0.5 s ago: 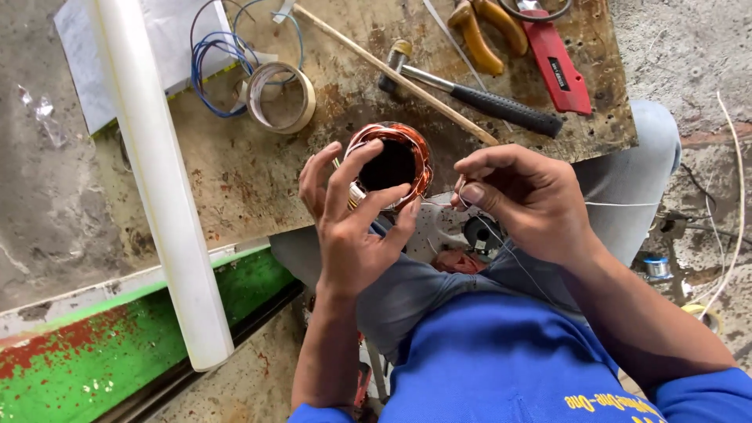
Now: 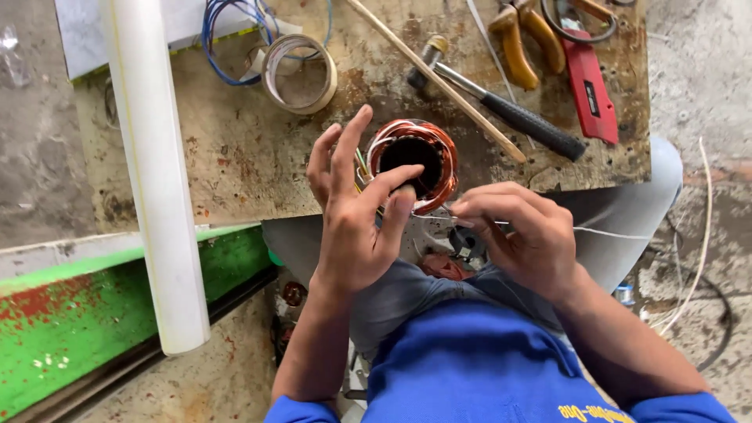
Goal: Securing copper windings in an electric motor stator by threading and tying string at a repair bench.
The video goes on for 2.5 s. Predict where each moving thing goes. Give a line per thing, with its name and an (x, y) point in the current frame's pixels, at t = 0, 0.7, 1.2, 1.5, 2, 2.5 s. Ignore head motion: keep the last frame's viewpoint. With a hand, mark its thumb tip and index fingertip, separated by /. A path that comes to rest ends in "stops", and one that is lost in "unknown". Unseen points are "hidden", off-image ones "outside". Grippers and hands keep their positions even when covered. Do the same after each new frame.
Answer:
white lacing string: (470, 220) (434, 226) (442, 228) (426, 249) (454, 204) (437, 228)
copper wire lacing needle: (448, 209) (417, 189) (473, 157) (529, 125) hidden hidden
left hand: (409, 189)/(422, 171) (438, 157)/(419, 140) (418, 221)/(369, 145) (447, 251)/(371, 163) (444, 223)/(447, 212) (451, 240)/(442, 228)
right hand: (466, 218)/(461, 210) (441, 183)/(438, 153) (411, 189)/(403, 177) (440, 113)/(461, 132) outside/(709, 228) (585, 219)/(576, 221)

